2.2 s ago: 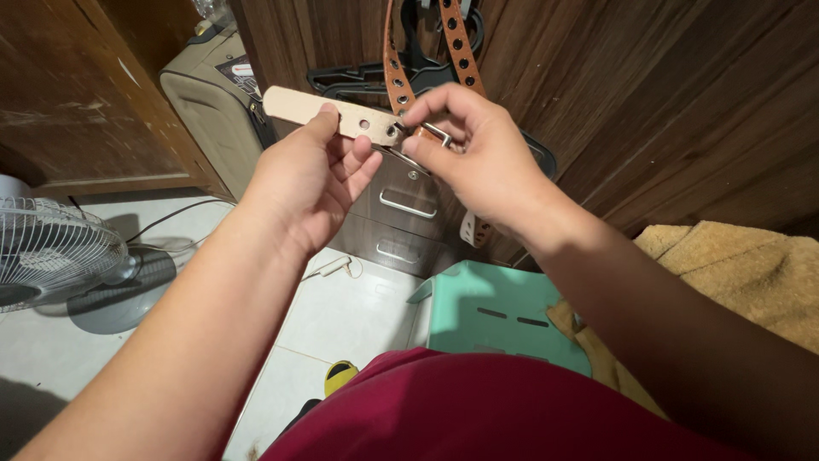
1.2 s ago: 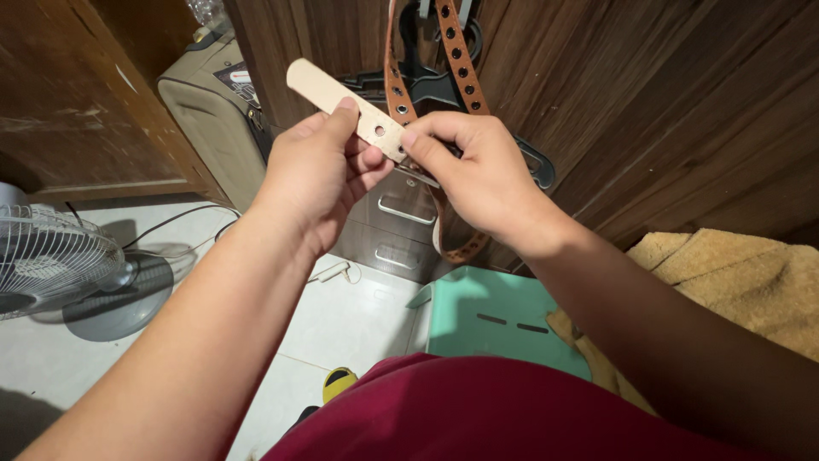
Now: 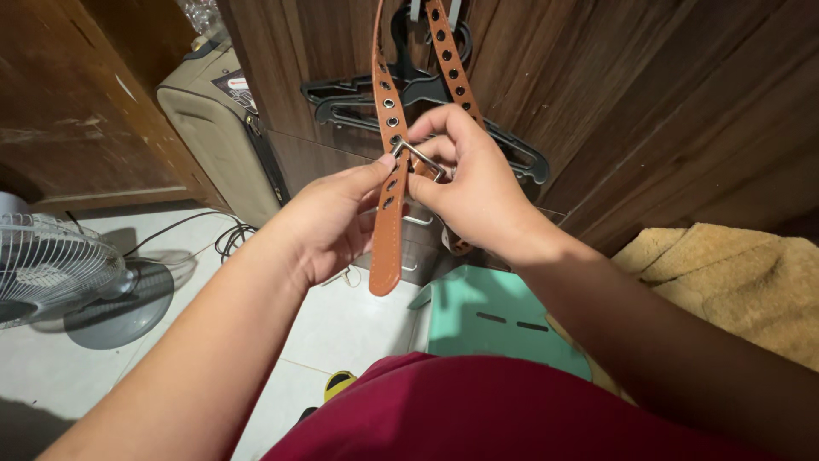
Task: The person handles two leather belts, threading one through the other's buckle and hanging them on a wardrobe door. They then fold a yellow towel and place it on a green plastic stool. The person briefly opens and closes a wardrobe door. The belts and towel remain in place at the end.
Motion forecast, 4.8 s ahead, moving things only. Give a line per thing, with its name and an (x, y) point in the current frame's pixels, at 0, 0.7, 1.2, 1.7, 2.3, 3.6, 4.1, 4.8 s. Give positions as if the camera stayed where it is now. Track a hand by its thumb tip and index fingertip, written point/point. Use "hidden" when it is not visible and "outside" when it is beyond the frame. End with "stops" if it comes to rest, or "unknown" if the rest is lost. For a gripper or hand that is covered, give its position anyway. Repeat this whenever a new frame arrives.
brown leather belt with eyelets: (447, 55) (445, 63) (433, 61) (434, 57) (459, 95) (401, 50) (422, 27) outside
left hand: (381, 152)/(401, 177) (397, 150)/(411, 163) (362, 131)/(381, 140) (417, 178)/(430, 201) (402, 215)/(411, 212) (380, 147)/(384, 148) (338, 122)/(321, 127) (327, 123)/(328, 124)
right hand: (408, 180)/(411, 141) (422, 184)/(419, 146) (415, 269)/(396, 258) (439, 190)/(428, 177) (441, 223)/(433, 212) (436, 137)/(443, 123) (424, 107)/(424, 113) (438, 35)/(449, 15)

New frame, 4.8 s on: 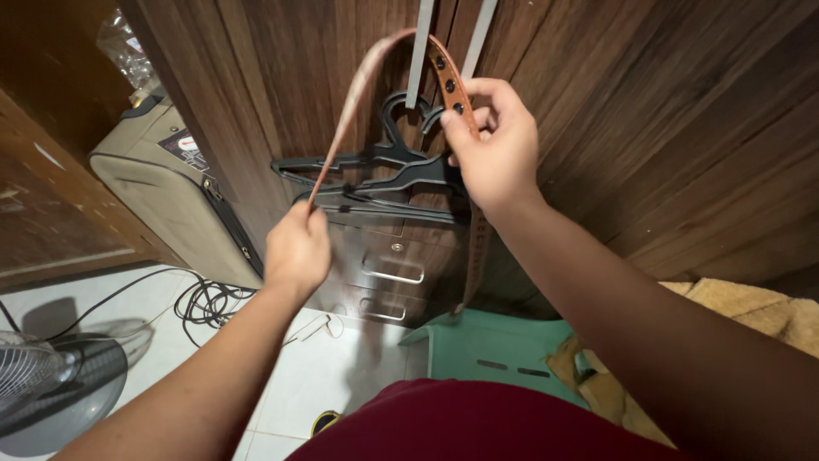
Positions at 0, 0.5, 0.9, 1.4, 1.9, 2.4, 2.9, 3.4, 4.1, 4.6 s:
brown leather belt with eyelets: (448, 79) (425, 70) (426, 109) (482, 149) (568, 292) stops
yellow towel: (736, 320) (736, 320) (736, 320) (736, 320) (736, 320) (736, 320) (736, 320) outside outside outside
green plastic chair: (499, 356) (499, 356) (499, 356) (499, 356) (499, 356) (499, 356) (499, 356) (457, 400) (436, 421) (366, 399)
left hand: (325, 205)/(324, 202) (310, 266)/(309, 275) (375, 299)/(365, 306) (476, 353)/(457, 358) outside outside outside outside outside outside
right hand: (448, 121)/(456, 99) (406, 103)/(426, 110) (432, 224)/(454, 180) (498, 289)/(501, 244) (597, 427)/(577, 378) outside/(683, 436) outside outside outside outside

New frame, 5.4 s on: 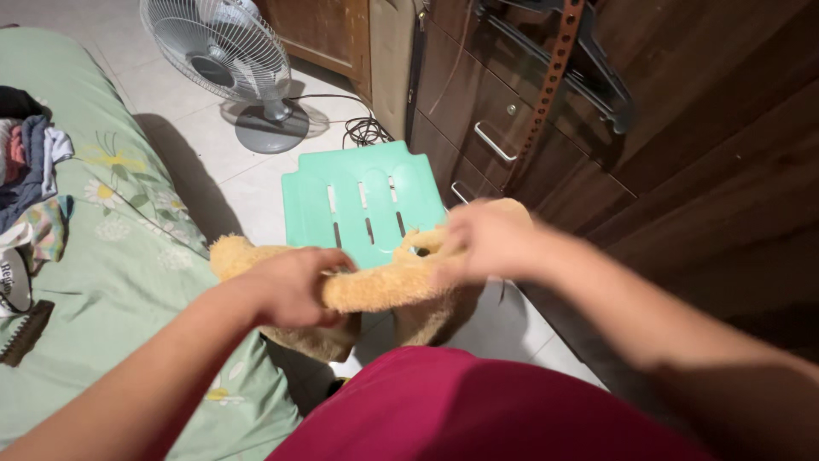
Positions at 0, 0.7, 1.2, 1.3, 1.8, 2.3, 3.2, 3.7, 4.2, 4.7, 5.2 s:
yellow towel: (377, 288) (388, 265) (416, 229) (411, 233) (437, 229) (436, 229) (500, 193) stops
green plastic chair: (362, 205) (352, 190) (357, 173) (359, 169) (361, 176) (352, 179) (351, 169) stops
black plastic hanger: (582, 51) (582, 51) (582, 51) (582, 51) (582, 51) (582, 51) (582, 51) (582, 51) (555, 44) outside (638, 104)
left hand: (336, 317)/(353, 271) (365, 287)/(377, 259) (414, 236)/(394, 221) (416, 203)/(391, 197) (435, 266)/(416, 224) (419, 227)/(395, 214) (456, 170)/(450, 173) (536, 117)/(536, 118) (532, 126)/(522, 137) (542, 147)/(536, 155) (558, 193)/(557, 196)
right hand: (445, 274)/(453, 238) (416, 270)/(401, 249) (445, 255)/(408, 209) (441, 260)/(404, 207) (457, 239)/(419, 225) (445, 257)/(404, 227) (601, 55)/(602, 37) (590, 5)/(580, 0) (589, 86)/(600, 50) (635, 65)/(638, 57) (696, 197)/(697, 186)

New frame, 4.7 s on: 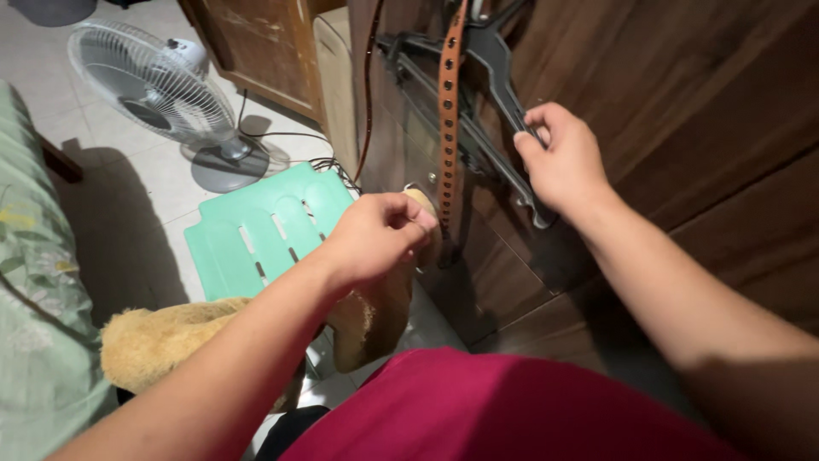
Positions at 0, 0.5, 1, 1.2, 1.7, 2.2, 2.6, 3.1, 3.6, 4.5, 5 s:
black plastic hanger: (486, 58) (556, 169) (751, 266) outside outside outside outside outside stops
black plastic hanger: (425, 58) (425, 58) (425, 58) (425, 58) (425, 58) (425, 58) (425, 58) (425, 58) (425, 58) (425, 58) (414, 94)
left hand: (429, 224)/(427, 230) (448, 269)/(450, 271) (531, 333)/(535, 334) (573, 362)/(578, 361) (692, 395)/(692, 397) outside outside outside (659, 352)/(658, 342) (394, 276)/(393, 272) (373, 181)/(376, 181)
right hand: (520, 140)/(523, 132) (591, 263)/(592, 251) (770, 396)/(767, 382) outside outside outside outside outside (702, 394)/(695, 374) (510, 187)/(510, 159) (459, 163)/(459, 151)

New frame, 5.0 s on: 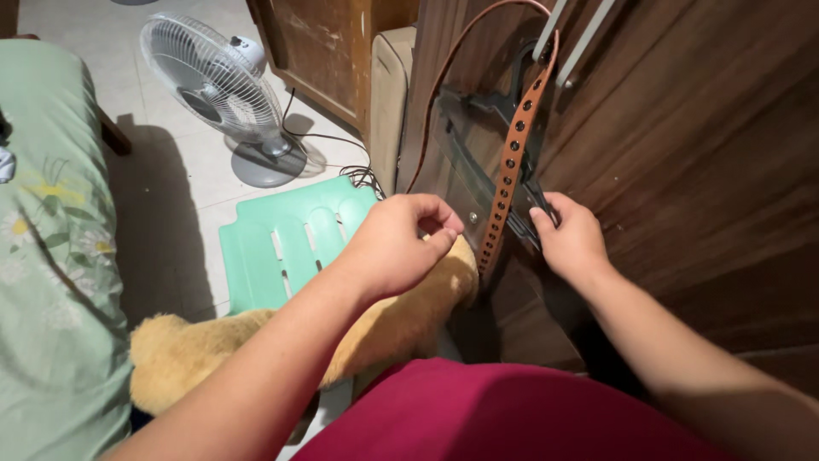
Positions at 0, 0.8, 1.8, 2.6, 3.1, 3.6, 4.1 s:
brown leather belt with eyelets: (525, 113) (516, 98) (517, 110) (506, 101) (448, 124) stops
black plastic hanger: (502, 134) (522, 141) (533, 169) (543, 307) (686, 305) (813, 451) outside
left hand: (452, 233)/(453, 232) (503, 120)/(491, 87) (528, 130)/(529, 80) (516, 167)/(496, 96) (611, 310)/(602, 282) outside/(754, 449) outside
right hand: (533, 213)/(535, 199) (571, 190)/(568, 178) (605, 193)/(596, 176) (675, 266)/(645, 261) outside outside outside

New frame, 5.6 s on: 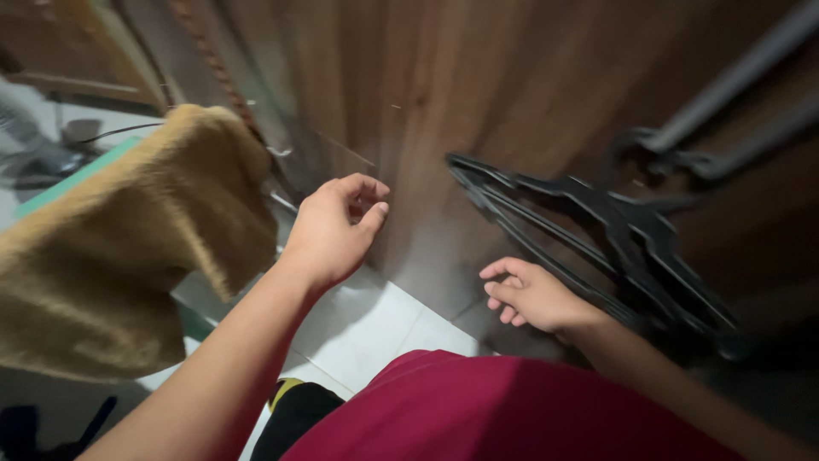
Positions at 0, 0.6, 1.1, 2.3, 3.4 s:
yellow towel: (128, 237) (128, 237) (128, 237) outside outside
green plastic chair: (77, 177) (77, 177) (77, 177) outside outside
left hand: (380, 210)/(379, 195) (128, 207)/(138, 197) (70, 184)/(83, 182) (89, 222)/(113, 183) outside
right hand: (490, 289)/(483, 281) (323, 179)/(315, 172) (189, 120)/(191, 118) outside outside

